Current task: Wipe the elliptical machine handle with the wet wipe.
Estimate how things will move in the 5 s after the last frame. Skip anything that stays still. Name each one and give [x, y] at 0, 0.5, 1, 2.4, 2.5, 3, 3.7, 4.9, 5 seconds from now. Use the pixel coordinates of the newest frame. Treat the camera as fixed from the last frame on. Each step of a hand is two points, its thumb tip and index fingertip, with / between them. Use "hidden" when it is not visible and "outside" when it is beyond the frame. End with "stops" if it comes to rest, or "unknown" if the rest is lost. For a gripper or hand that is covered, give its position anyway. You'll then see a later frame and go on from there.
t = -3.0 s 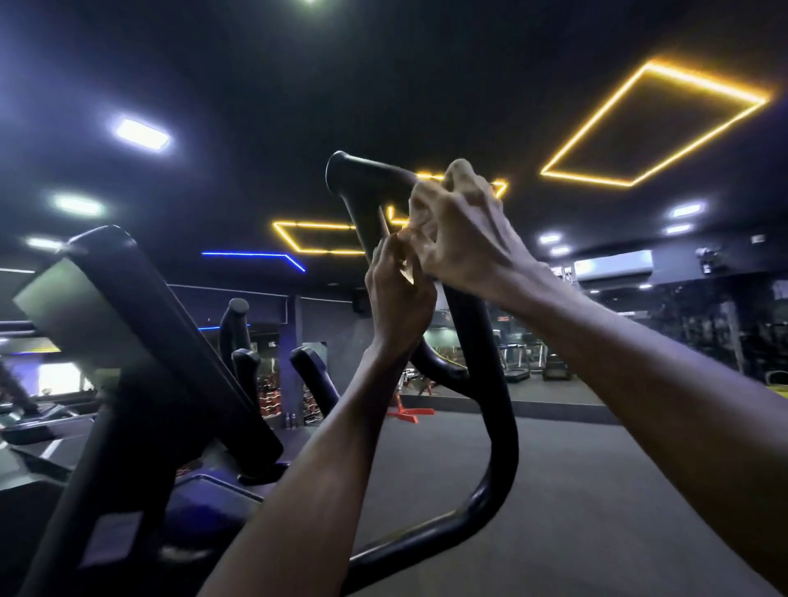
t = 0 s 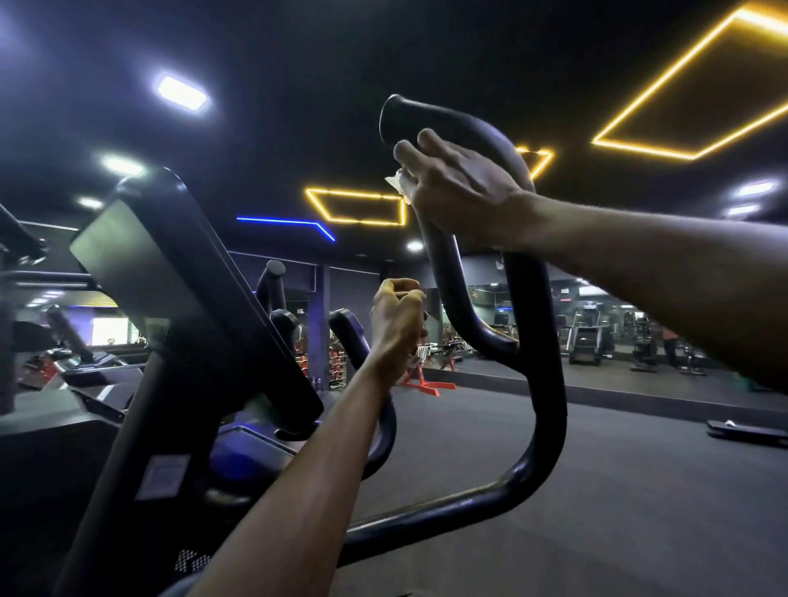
white wet wipe: hidden hidden [441, 292] [507, 368] [513, 387] [519, 422] [474, 487] [361, 519] [262, 551]

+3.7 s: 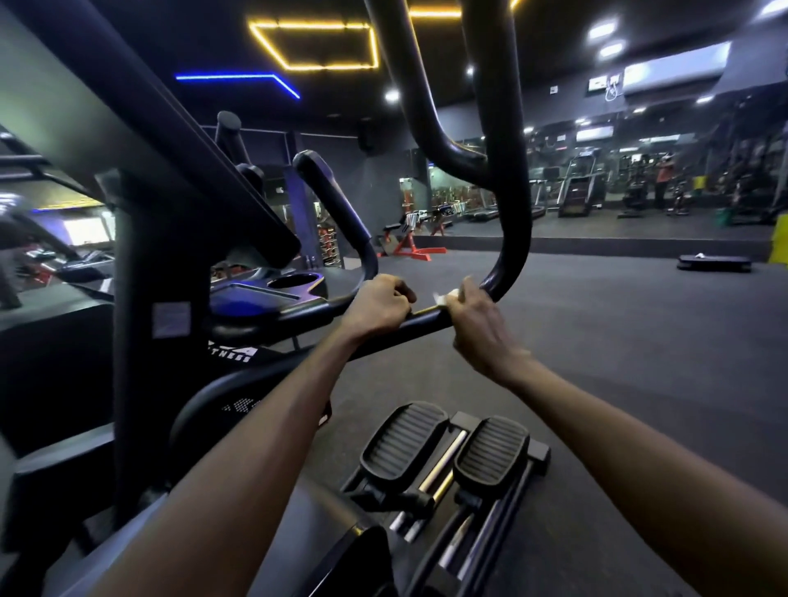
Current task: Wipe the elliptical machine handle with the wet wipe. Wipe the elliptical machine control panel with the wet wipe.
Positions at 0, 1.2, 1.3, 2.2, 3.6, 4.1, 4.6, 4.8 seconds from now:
white wet wipe: [446, 298] [349, 330] [269, 358] hidden [608, 384] [631, 355] [598, 302] [578, 294]
left hand: [393, 302]/[411, 305] [254, 356]/[277, 349] [241, 363]/[264, 356] [150, 402]/[170, 415] [583, 399]/[586, 399] [620, 340]/[623, 340] [582, 293]/[590, 287] [564, 284]/[572, 278]
right hand: [469, 308]/[463, 309] [354, 365]/[340, 338] [283, 392]/[268, 360] [188, 470]/[156, 443] [587, 405]/[592, 385] [641, 351]/[637, 356] [603, 299]/[602, 301] [580, 288]/[587, 293]

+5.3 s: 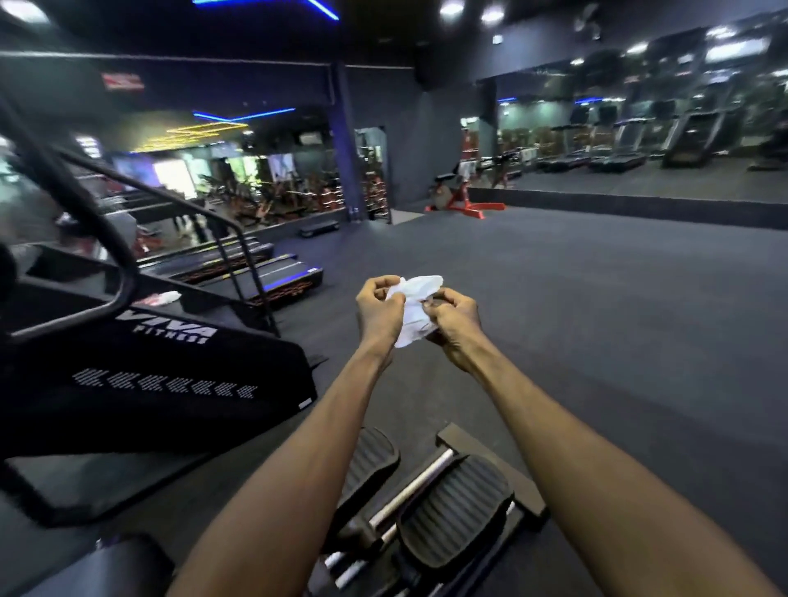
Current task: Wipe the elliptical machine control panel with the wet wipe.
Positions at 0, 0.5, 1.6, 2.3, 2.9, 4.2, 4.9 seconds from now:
white wet wipe: [415, 308] [303, 279] outside outside outside hidden hidden
left hand: [398, 300]/[402, 284] [281, 277]/[284, 267] outside outside outside outside outside
right hand: [420, 309]/[417, 297] [300, 283]/[297, 272] outside outside outside outside outside

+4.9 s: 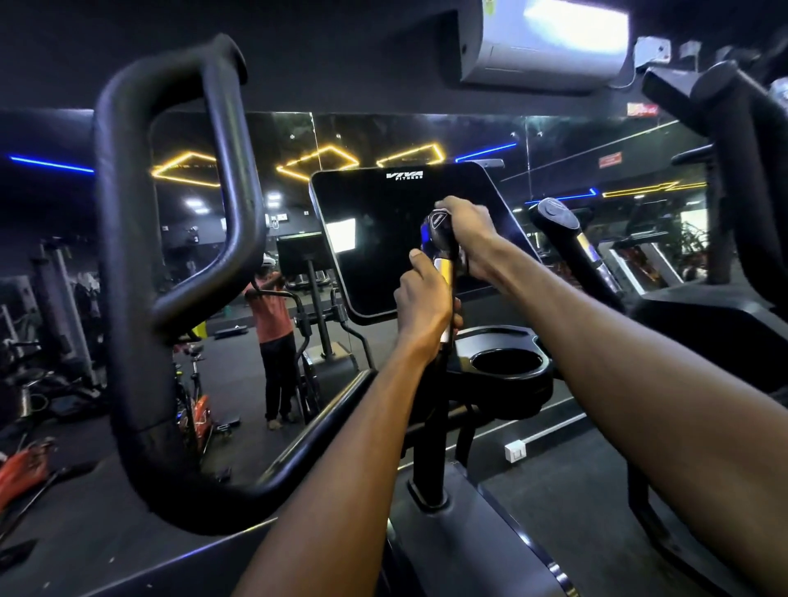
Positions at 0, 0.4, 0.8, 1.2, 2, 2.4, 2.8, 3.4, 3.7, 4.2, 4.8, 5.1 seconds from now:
white wet wipe: hidden [460, 221] [440, 217] [461, 223] hidden hidden hidden hidden [410, 423] [438, 383] [437, 388] [430, 378]
left hand: [411, 248]/[451, 281] [400, 262]/[416, 277] [398, 274]/[417, 291] [379, 281]/[390, 285] [429, 257]/[450, 294] [427, 276]/[442, 288] [421, 282]/[445, 294] [419, 286]/[443, 308] [422, 286]/[446, 306] [423, 285]/[445, 310] [437, 371]/[420, 376] [416, 349]/[409, 351]
right hand: [436, 208]/[428, 228] [451, 213]/[445, 225] [438, 225]/[447, 200] [450, 215]/[445, 221] [469, 314]/[421, 319] [459, 346]/[413, 352] [432, 377]/[408, 392] [433, 386]/[408, 411] [426, 396]/[405, 404] [469, 340]/[419, 361] [427, 388]/[451, 374] [443, 376]/[461, 349]

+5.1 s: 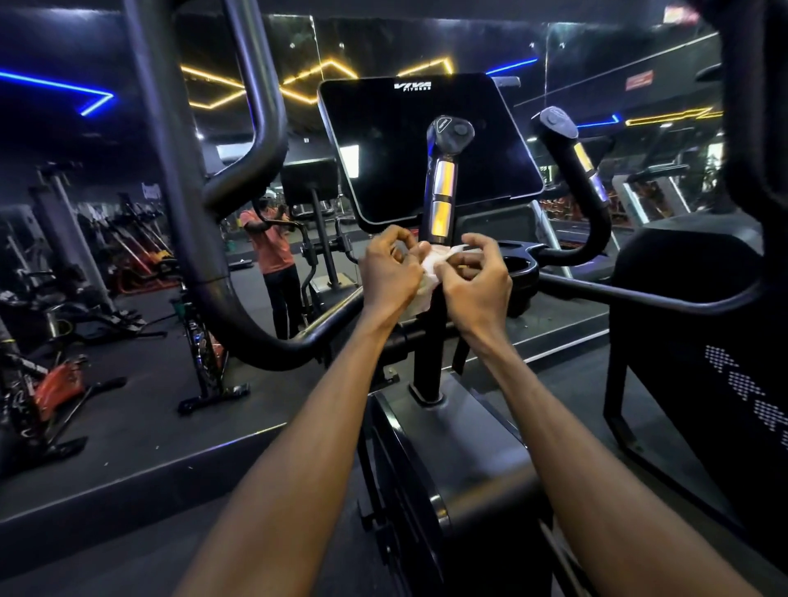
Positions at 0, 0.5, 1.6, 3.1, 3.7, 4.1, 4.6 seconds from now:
left hand: [420, 245]/[414, 246] [423, 269]/[432, 267] [423, 277]/[425, 274] unknown
right hand: [441, 265]/[458, 243] [435, 196]/[432, 219] [434, 222]/[426, 248] unknown

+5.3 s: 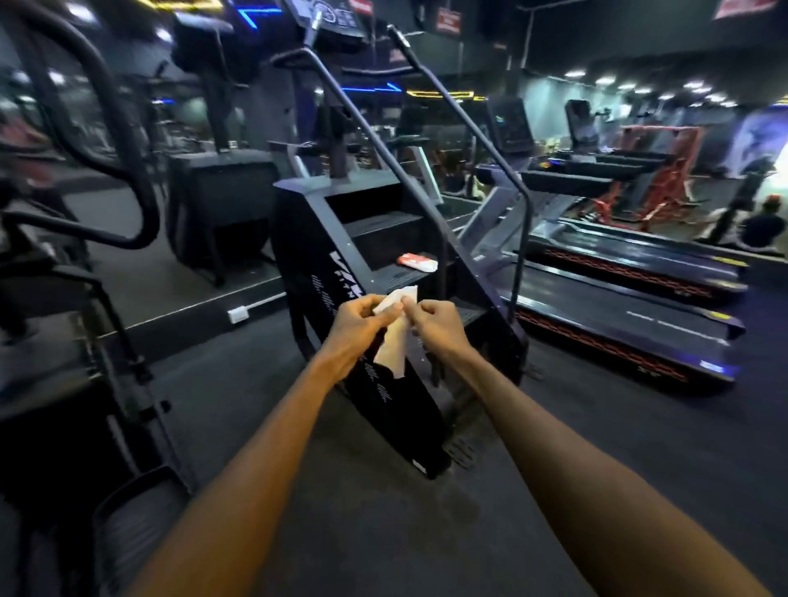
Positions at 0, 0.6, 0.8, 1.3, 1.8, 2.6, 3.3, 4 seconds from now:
white wet wipe: [395, 326] [307, 264] [274, 252] [198, 231] [73, 206] outside outside outside
left hand: [392, 303]/[395, 308] [301, 254]/[284, 232] [259, 235]/[247, 222] [187, 224]/[183, 222] [46, 195]/[44, 203] outside outside outside
right hand: [396, 299]/[402, 325] [307, 258]/[304, 247] [279, 245]/[272, 234] [203, 227]/[198, 223] [84, 198]/[84, 189] outside outside outside

